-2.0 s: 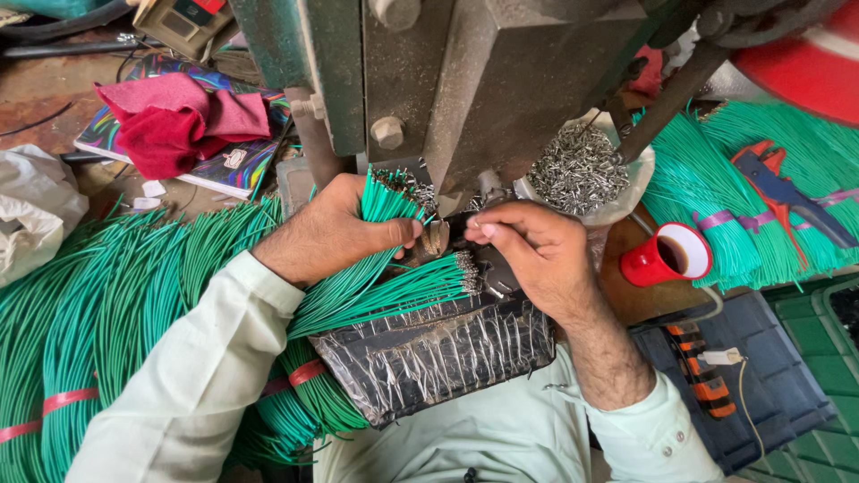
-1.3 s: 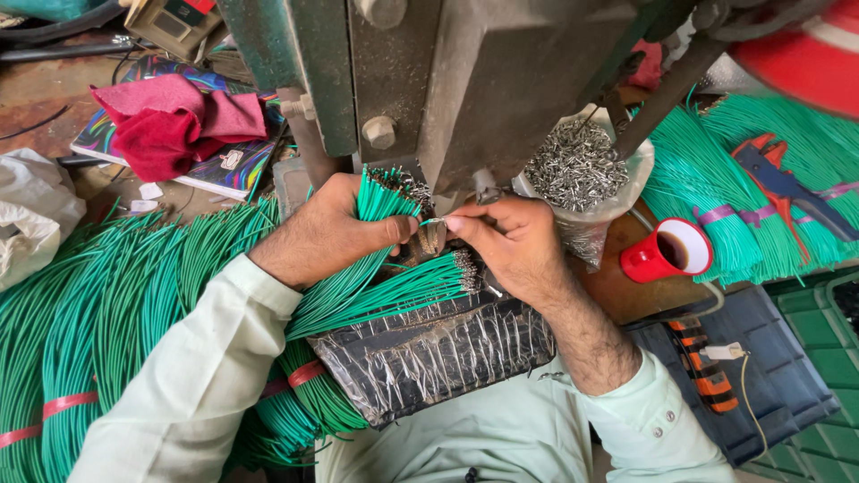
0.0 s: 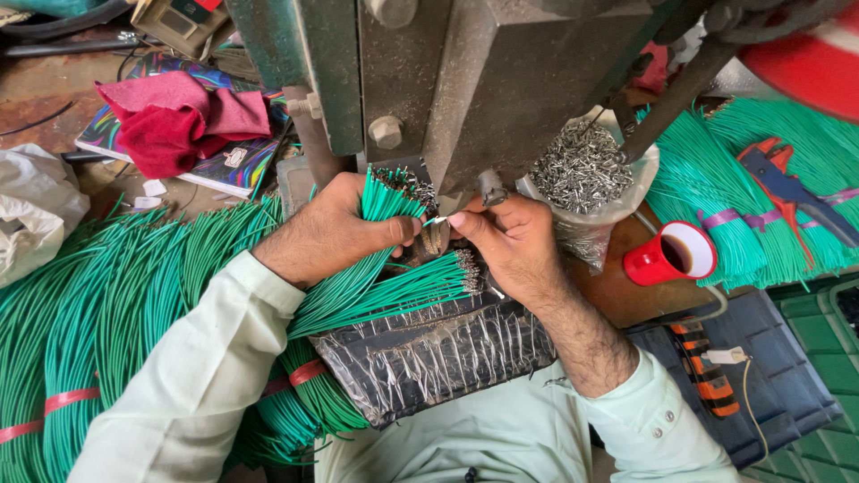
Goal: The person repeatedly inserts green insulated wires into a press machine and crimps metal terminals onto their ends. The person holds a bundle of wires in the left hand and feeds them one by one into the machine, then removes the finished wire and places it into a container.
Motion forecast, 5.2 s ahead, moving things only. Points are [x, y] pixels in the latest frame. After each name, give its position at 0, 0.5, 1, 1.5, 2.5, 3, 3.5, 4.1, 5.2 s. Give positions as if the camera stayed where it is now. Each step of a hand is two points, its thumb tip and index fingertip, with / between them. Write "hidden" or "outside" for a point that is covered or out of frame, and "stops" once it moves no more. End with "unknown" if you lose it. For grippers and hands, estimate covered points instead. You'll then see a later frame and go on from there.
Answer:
right hand: [457, 218]/[453, 219] [458, 221]/[454, 217] [500, 278]/[505, 272] [456, 220]/[452, 214] [579, 167]/[576, 159] [516, 266]/[503, 255] [470, 221]/[464, 214] [460, 223]/[458, 217] [498, 281]/[499, 267]

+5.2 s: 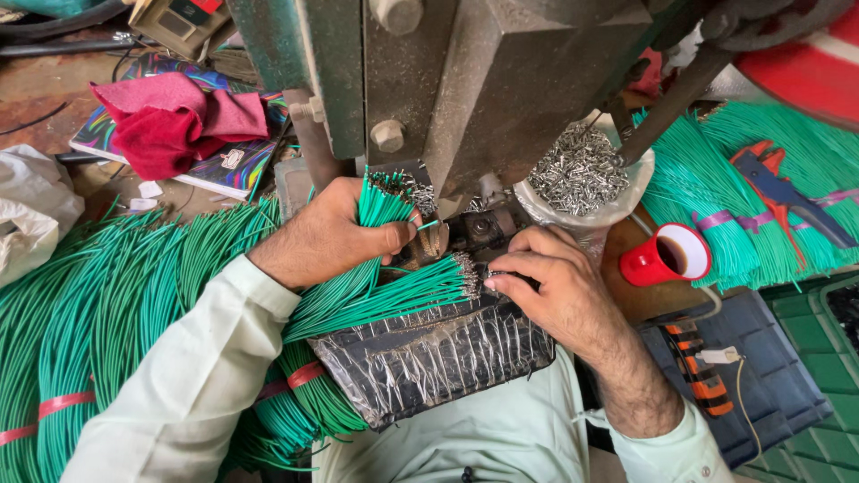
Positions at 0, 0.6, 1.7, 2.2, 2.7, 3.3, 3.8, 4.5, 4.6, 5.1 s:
single green wire: hidden hidden hidden hidden hidden hidden [426, 226] [416, 260] hidden hidden
right hand: [496, 284]/[498, 270] [461, 224]/[459, 219] [507, 275]/[507, 266] [473, 226]/[469, 214] [457, 227]/[461, 226] [503, 279]/[502, 271] [479, 223]/[471, 213] [479, 254]/[470, 242] [491, 272]/[488, 260] [489, 230]/[480, 219]

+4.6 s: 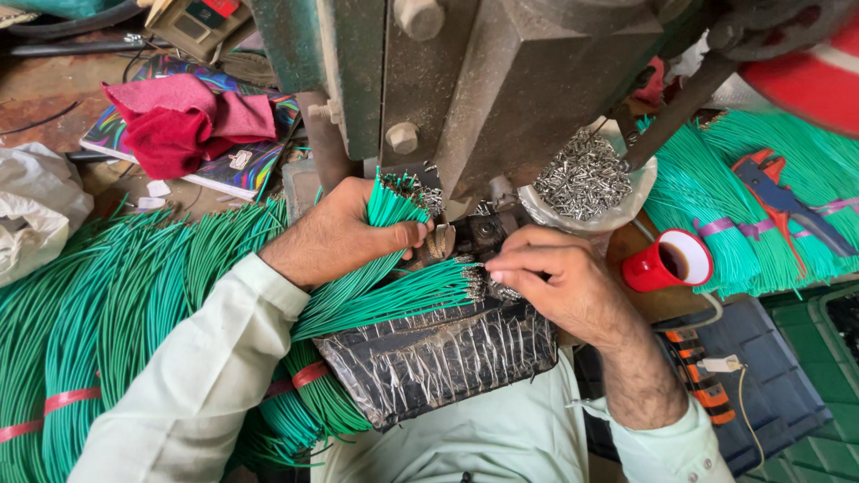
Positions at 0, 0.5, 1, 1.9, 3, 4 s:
right hand: [496, 271]/[493, 259] [494, 229]/[485, 218] [463, 222]/[458, 216] [519, 247]/[505, 236] [480, 249]/[474, 237] [466, 225]/[462, 221]

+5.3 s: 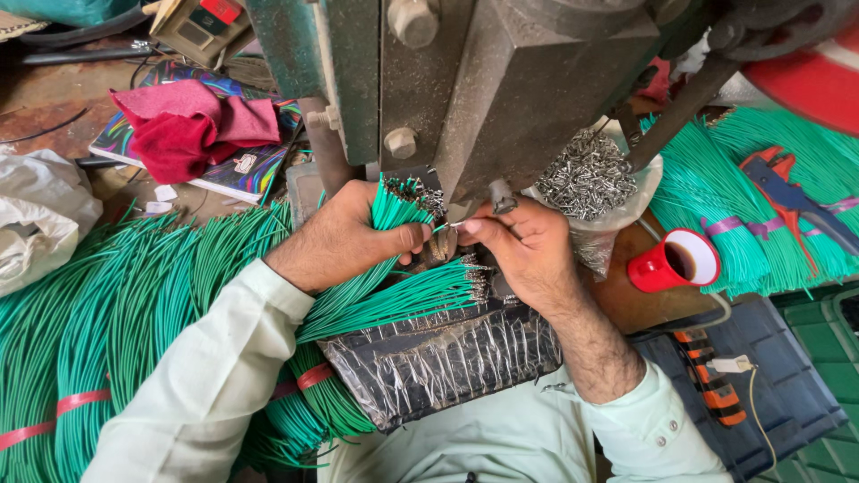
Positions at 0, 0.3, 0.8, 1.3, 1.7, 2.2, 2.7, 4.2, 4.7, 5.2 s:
single green wire: hidden hidden hidden hidden hidden [439, 228] [420, 261] hidden hidden hidden
right hand: [471, 227]/[465, 222] [469, 231]/[467, 228] [516, 303]/[513, 289] [508, 258]/[502, 247] [518, 250]/[508, 237] [465, 229]/[463, 225] [482, 247]/[473, 236] [504, 228]/[496, 217] [594, 171]/[585, 162] [531, 289]/[524, 282]

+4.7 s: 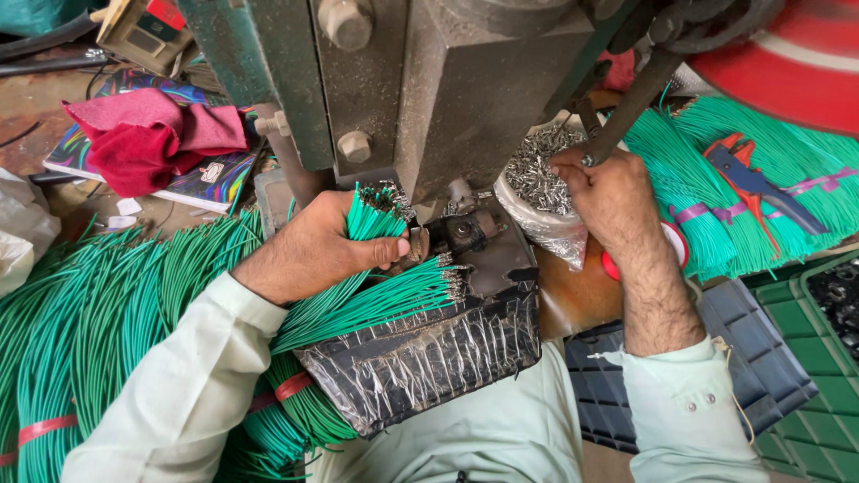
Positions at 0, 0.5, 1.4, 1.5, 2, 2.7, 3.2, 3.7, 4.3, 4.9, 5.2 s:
left hand: [405, 251]/[411, 241] [401, 248]/[402, 247] [398, 241]/[393, 250] [398, 242]/[393, 248] [396, 240]/[395, 243] [401, 244]/[398, 244] stops
right hand: [561, 169]/[552, 160] [505, 288]/[499, 281] [442, 229]/[439, 224] [440, 234]/[436, 229] [440, 237]/[434, 230] [467, 234]/[458, 227] [446, 231]/[440, 228] [484, 297]/[482, 283] [476, 231]/[467, 222] [442, 237]/[437, 230] [475, 276]/[468, 265]

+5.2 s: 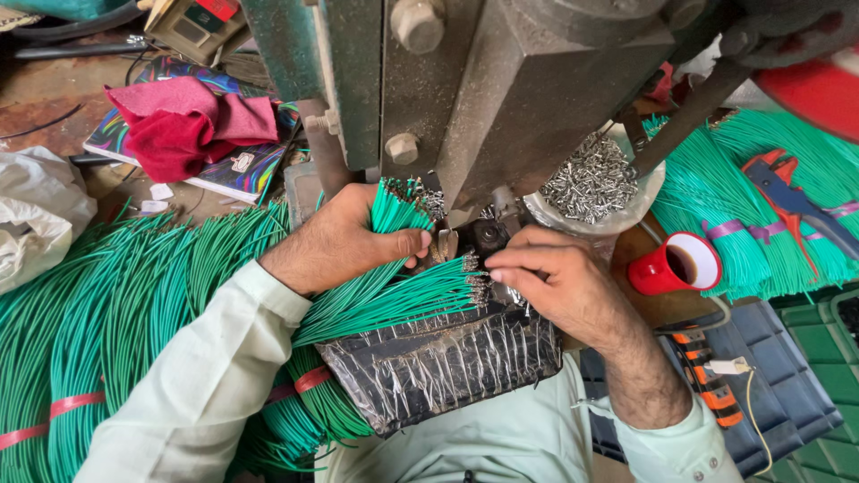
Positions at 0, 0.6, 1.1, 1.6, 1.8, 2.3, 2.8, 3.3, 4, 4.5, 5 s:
right hand: [498, 276]/[492, 264] [473, 228]/[468, 227] [465, 230]/[469, 230] [529, 282]/[528, 269] [528, 273]/[531, 267] [472, 229]/[466, 226] [466, 235]/[464, 232] [512, 253]/[506, 250] [464, 232]/[463, 230] [470, 241]/[464, 230] [509, 260]/[511, 253]

